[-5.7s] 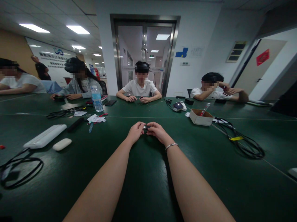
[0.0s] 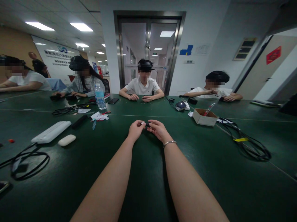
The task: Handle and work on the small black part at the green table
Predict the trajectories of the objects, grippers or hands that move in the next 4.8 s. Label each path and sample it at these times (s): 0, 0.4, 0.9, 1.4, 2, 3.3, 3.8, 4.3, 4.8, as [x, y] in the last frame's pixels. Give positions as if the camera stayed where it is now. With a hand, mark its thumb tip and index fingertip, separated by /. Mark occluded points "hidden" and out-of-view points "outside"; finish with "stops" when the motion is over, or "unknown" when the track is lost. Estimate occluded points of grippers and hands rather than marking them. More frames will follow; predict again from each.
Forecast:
left hand: [145, 123]/[144, 123] [145, 122]/[143, 130] [143, 120]/[142, 122] [144, 121]/[142, 124] [141, 120]/[140, 128] [143, 123]/[142, 121] stops

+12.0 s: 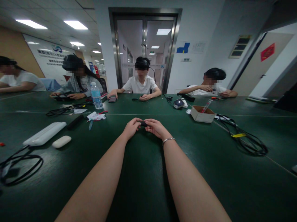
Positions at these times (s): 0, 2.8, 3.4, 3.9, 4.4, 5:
small black plastic part: [144, 124] [156, 126] [152, 123] [149, 124] stops
right hand: [145, 122]/[145, 121] [154, 129]/[153, 128] [150, 126]/[149, 123] [146, 128]/[146, 125] [145, 128]/[145, 126] [150, 125]/[149, 121]

